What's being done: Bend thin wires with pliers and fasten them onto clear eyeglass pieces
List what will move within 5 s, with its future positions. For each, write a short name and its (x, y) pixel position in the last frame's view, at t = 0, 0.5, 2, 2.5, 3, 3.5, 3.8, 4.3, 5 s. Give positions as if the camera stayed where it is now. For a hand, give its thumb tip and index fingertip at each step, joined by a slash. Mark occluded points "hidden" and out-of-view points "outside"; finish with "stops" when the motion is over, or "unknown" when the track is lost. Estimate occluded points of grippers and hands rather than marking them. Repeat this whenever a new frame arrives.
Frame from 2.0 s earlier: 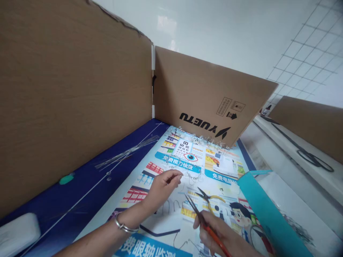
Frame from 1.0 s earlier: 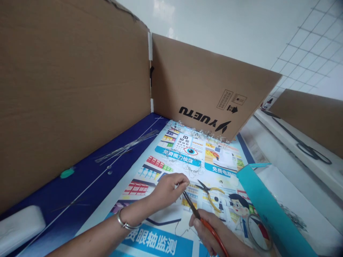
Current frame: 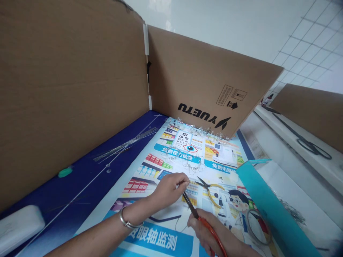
red-handled scissors: (198, 217) (198, 216) (221, 182) (220, 177) stops
yellow-handled pliers: (208, 188) (208, 188) (208, 188) (209, 187) (210, 180) (197, 181) (190, 183) (190, 183) (193, 183)
clear eyeglass piece with wire: (186, 185) (187, 185) (180, 174) (180, 173) (180, 175) (178, 176) (177, 178) stops
left hand: (186, 183)/(188, 187) (187, 183)/(190, 186) (180, 173)/(182, 177) (178, 171)/(180, 174) (179, 170)/(179, 172) (179, 168)/(177, 171) (178, 167)/(177, 171) (179, 170)/(178, 172) (178, 170)/(177, 172)
right hand: (193, 218)/(190, 227) (189, 220)/(190, 226) (221, 184)/(219, 176) (212, 198)/(208, 183) (213, 185)/(211, 182) (198, 184)/(196, 184) (194, 187)/(193, 181) (194, 188)/(192, 181) (194, 186)/(196, 182)

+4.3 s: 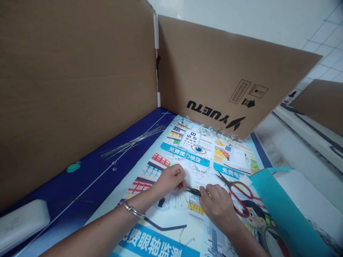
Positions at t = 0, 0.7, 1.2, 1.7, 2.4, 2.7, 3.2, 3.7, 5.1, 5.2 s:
clear eyeglass piece with wire: (184, 185) (184, 184) (183, 186) (184, 185) (188, 184) (189, 184) (190, 183) (189, 181) (174, 181) (170, 180)
left hand: (187, 174)/(185, 176) (185, 175)/(184, 176) (185, 176)/(185, 179) (184, 177)/(185, 179) (187, 177)/(189, 181) (187, 177)/(190, 182) (190, 176)/(192, 180) (189, 175)/(189, 179) (174, 182)/(172, 184) (168, 184)/(167, 185)
right hand: (203, 196)/(200, 188) (202, 194)/(205, 189) (199, 196)/(200, 186) (198, 196)/(201, 189) (199, 196)/(202, 200) (200, 197)/(204, 202) (201, 196)/(203, 200) stops

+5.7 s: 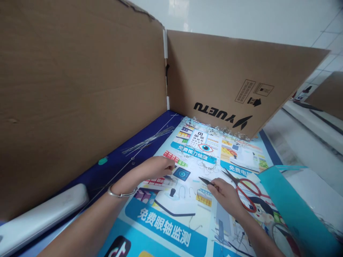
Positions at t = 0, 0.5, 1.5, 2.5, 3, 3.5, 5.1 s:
yellow-handled pliers: (211, 184) (213, 182) (211, 184) (219, 177) (333, 166) outside hidden
left hand: (171, 172)/(171, 174) (182, 199)/(188, 187) (183, 180)/(182, 184) (197, 205)/(198, 207) (190, 231)/(208, 229) (214, 239)/(218, 250) unknown
right hand: (210, 185)/(214, 191) (212, 184)/(214, 188) (211, 186)/(213, 189) (220, 180)/(218, 184) outside/(303, 169) outside/(340, 180) unknown

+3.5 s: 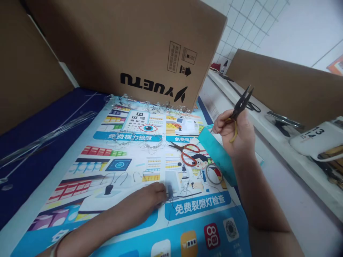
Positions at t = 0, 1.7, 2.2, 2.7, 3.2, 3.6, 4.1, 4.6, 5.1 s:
yellow-handled pliers: (238, 111) outside (322, 145) (291, 139) (275, 136) (195, 137) (168, 158) (160, 165) (160, 164)
thin bent wire: hidden hidden hidden hidden hidden (195, 185) (167, 170) (157, 172) (152, 172)
right hand: (246, 110)/(224, 119) outside/(314, 146) outside/(295, 144) (316, 139)/(266, 141) (291, 136)/(253, 139) (199, 139)/(195, 144) (167, 164)/(171, 166) (159, 173)/(162, 174) (157, 171)/(159, 172)

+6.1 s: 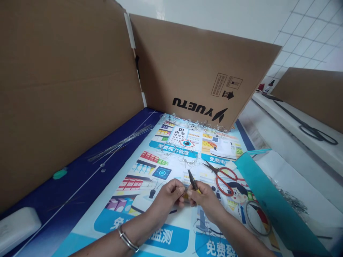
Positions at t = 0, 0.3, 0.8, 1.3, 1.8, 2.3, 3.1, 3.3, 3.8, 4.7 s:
yellow-handled pliers: (194, 184) (194, 184) (196, 181) (196, 185) (195, 189) (196, 184) (192, 189) (191, 190) (193, 185) (203, 175)
thin bent wire: (186, 190) (186, 190) (187, 188) (187, 190) (185, 186) (187, 188) (185, 191) (184, 191) (184, 188) (167, 185)
left hand: (185, 186)/(183, 192) (186, 186)/(183, 192) (184, 185)/(183, 189) (186, 186)/(185, 188) (183, 183)/(184, 185) (185, 188)/(185, 190) (183, 188)/(181, 194) (183, 188)/(181, 194) (183, 183)/(184, 190) (166, 182)/(165, 188)
right hand: (189, 190)/(190, 193) (189, 190)/(190, 193) (192, 188)/(191, 190) (191, 190)/(191, 193) (190, 192)/(190, 194) (191, 188)/(192, 190) (188, 192)/(190, 196) (187, 192)/(190, 197) (189, 189)/(189, 194) (199, 178)/(197, 183)

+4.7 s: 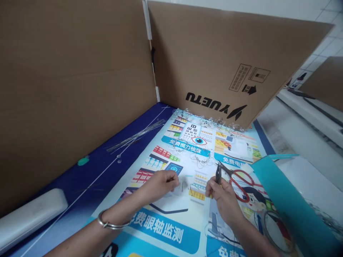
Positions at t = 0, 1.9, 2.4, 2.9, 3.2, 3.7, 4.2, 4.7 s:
yellow-handled pliers: (218, 178) (195, 197) (235, 203) (305, 244) (300, 246) hidden hidden hidden
teal cardboard box: (296, 201) (296, 201) (311, 210) (303, 208) (306, 213) (308, 222) (290, 213) (299, 214)
clear plastic bag of metal parts: hidden hidden hidden outside outside outside (337, 250) (329, 251)
left hand: (179, 181)/(177, 186) (205, 203)/(206, 198) (250, 208)/(247, 220) (304, 247)/(323, 241) (301, 250)/(320, 253) (294, 250)/(316, 254) (282, 245)/(304, 248) (284, 244)/(307, 249)
right hand: (213, 180)/(211, 185) (199, 218)/(200, 196) (317, 227)/(321, 215) outside/(309, 256) outside (329, 243)/(308, 219) (324, 207)/(307, 182) outside/(320, 237)

